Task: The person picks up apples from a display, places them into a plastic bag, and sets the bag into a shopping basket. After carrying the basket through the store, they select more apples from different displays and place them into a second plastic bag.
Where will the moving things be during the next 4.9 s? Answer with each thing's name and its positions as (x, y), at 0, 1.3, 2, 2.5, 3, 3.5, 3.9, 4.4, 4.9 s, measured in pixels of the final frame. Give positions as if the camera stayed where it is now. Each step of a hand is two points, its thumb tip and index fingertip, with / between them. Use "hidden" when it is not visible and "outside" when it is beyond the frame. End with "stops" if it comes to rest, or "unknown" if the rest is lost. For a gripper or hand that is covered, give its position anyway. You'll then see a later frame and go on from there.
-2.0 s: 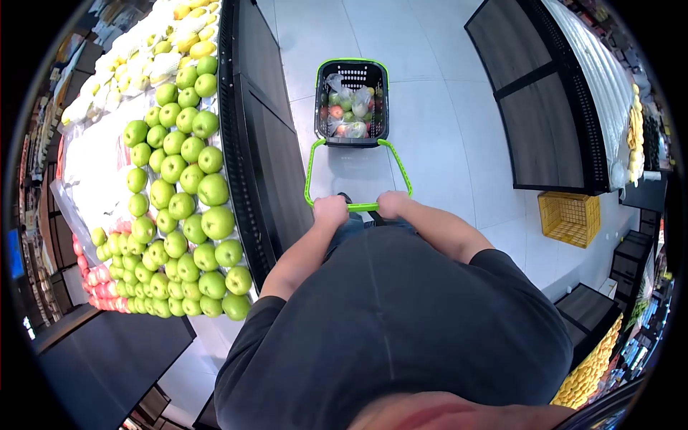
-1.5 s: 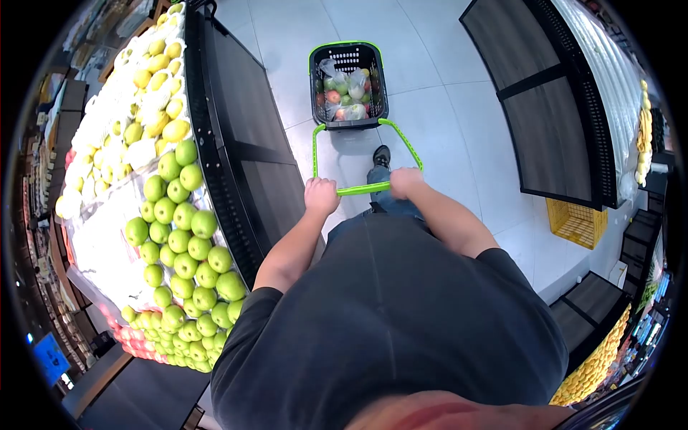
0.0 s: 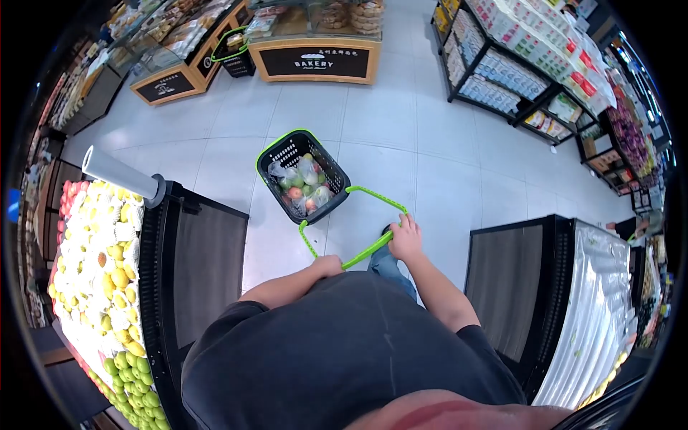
black shopping basket with green handle: (303, 176) (249, 99) (195, 93) (165, 114) (146, 125) (129, 125) (120, 130) (110, 138) (106, 133)
left hand: (344, 274)/(338, 270) (314, 120)/(310, 129) (239, 104)/(239, 109) (203, 120)/(204, 124) (183, 126)/(182, 133) (154, 128)/(154, 135) (142, 130)/(142, 136) (130, 136)/(131, 141) (125, 127)/(126, 131)
right hand: (392, 238)/(393, 229) (333, 89)/(333, 89) (253, 75)/(254, 77) (219, 91)/(222, 92) (196, 104)/(198, 105) (165, 106)/(167, 106) (152, 110)/(154, 111) (136, 114)/(138, 114) (128, 107)/(130, 109)

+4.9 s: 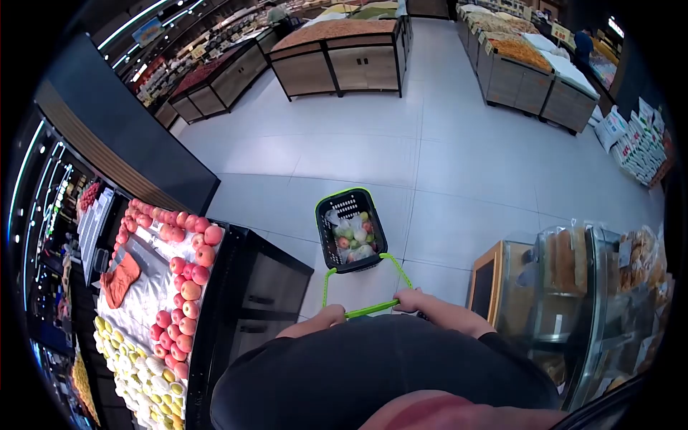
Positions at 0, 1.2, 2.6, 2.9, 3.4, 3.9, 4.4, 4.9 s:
black shopping basket with green handle: (350, 229) (349, 161) (279, 132) (258, 141) (238, 149) (216, 158) (199, 167) (195, 165)
left hand: (343, 322)/(341, 318) (410, 201)/(406, 207) (333, 139)/(331, 146) (309, 147)/(306, 153) (278, 155)/(276, 161) (246, 161)/(246, 166) (221, 173)/(221, 178) (211, 171)/(210, 176)
right hand: (396, 310)/(396, 304) (429, 164)/(429, 165) (344, 124)/(345, 125) (322, 129)/(321, 132) (290, 135)/(291, 138) (259, 143)/(262, 143) (233, 152)/(235, 153) (222, 149)/(223, 152)

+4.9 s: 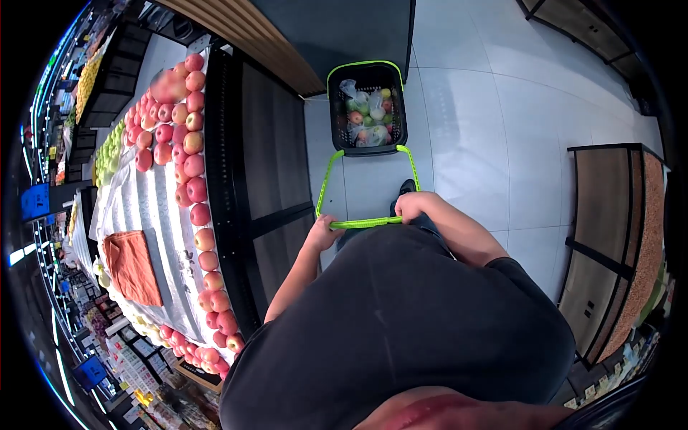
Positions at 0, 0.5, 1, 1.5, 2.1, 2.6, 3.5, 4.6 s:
black shopping basket with green handle: (367, 107) (362, 95) (345, 91) (356, 95) (366, 109) (371, 117) (371, 118) (372, 125)
left hand: (342, 231)/(336, 223) (320, 182)/(318, 175) (305, 120)/(305, 118) (315, 118)/(312, 116) (334, 111)/(327, 111) (341, 118)/(335, 118) (347, 134)/(347, 138) (367, 131)/(365, 129)
right hand: (405, 226)/(402, 219) (394, 184)/(391, 180) (401, 115)/(408, 110) (406, 114)/(412, 111) (396, 105)/(405, 105) (398, 117)/(404, 113) (388, 126)/(391, 128) (397, 130)/(398, 131)

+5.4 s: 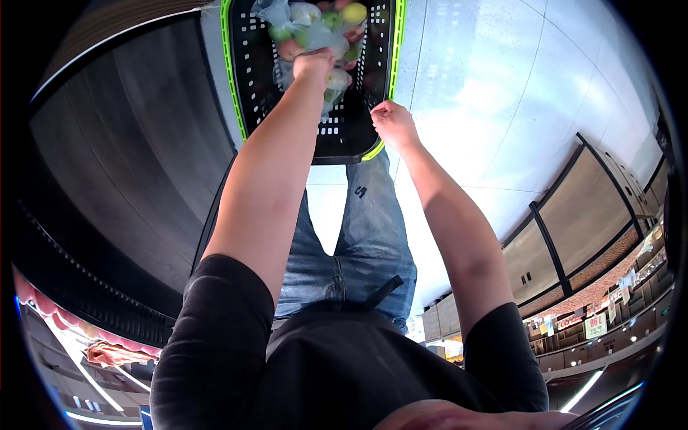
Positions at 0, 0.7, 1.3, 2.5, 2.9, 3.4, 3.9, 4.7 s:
black shopping basket with green handle: (314, 67) (332, 74) (332, 74) (332, 74) (332, 74) (332, 74) (332, 74) hidden
clear plastic bag of mixed fruit: (340, 34) (336, 30) (308, 86) outside outside outside (173, 401) (178, 388)
red apple: (344, 5) (342, 7) (307, 45) outside outside (198, 427) (177, 394) (185, 377)
left hand: (338, 50)/(334, 49) (341, 58)/(335, 57) (352, 197)/(348, 199) outside outside (201, 424)/(186, 425) (182, 395)/(167, 391) (194, 377)/(188, 376)
right hand: (374, 114)/(373, 115) (342, 123)/(358, 95) (318, 140)/(325, 96) outside outside outside (171, 423)/(170, 419) (171, 399)/(171, 395)

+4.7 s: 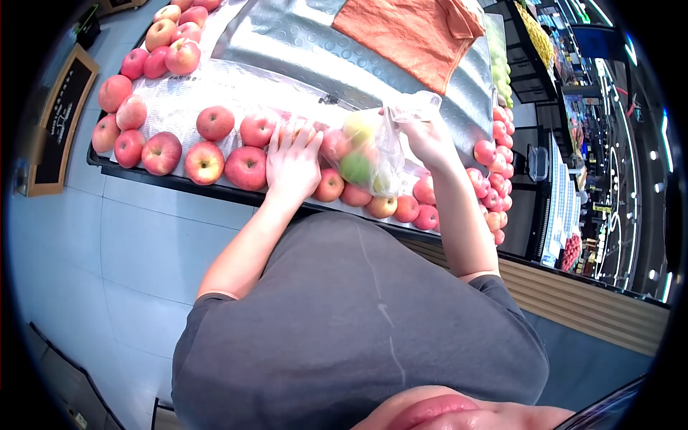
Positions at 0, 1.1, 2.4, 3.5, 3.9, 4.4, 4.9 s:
clear plastic bag of mixed fruit: (368, 148) (412, 159) (414, 155) (404, 153) (391, 157) (381, 156) (356, 148)
red apple: (334, 144) hidden hidden hidden (367, 150) (372, 142) (469, 180)
left hand: (316, 152)/(318, 134) (404, 134)/(398, 126) (390, 150)/(381, 161) (401, 160)/(390, 168) (370, 137)/(367, 134) (327, 139)/(330, 134) (347, 143)/(344, 137)
right hand: (394, 112)/(384, 113) (423, 139)/(437, 112) (403, 156)/(396, 149) (349, 148)/(346, 145) (367, 147)/(366, 146) (365, 154)/(361, 137) (494, 183)/(453, 155)

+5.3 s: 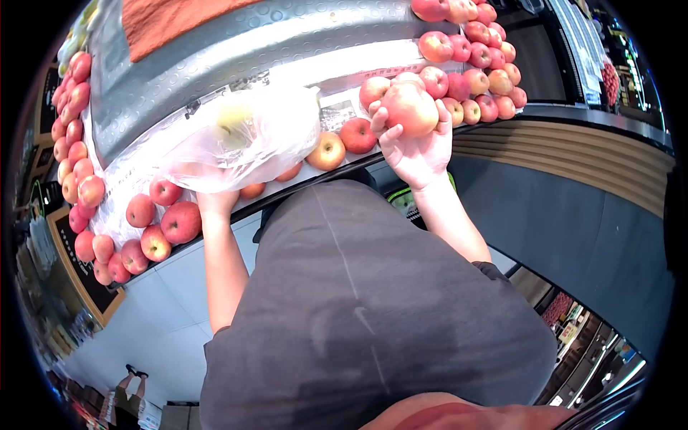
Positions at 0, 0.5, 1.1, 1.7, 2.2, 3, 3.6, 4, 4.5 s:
clear plastic bag of mixed fruit: (245, 134) (252, 143) (250, 142) (246, 145) (216, 164) (242, 145) (244, 141) (227, 130) (162, 128)
red apple: (409, 110) (401, 105) (340, 94) (325, 109) stops
left hand: (239, 160)/(228, 144) (246, 168)/(231, 144) (252, 163)/(231, 143) (218, 165)/(211, 152) (177, 177)/(154, 172) (239, 178)/(225, 153) (214, 151)/(184, 144) (160, 127)/(174, 128) (71, 170)/(67, 155)
right hand: (444, 100)/(392, 84) (452, 108)/(387, 85) (341, 111)/(350, 73) (335, 92)/(335, 69) (253, 145)/(249, 132) (259, 135)/(263, 128) (266, 137)/(266, 117) (248, 122)/(237, 87) (197, 106)/(197, 85)

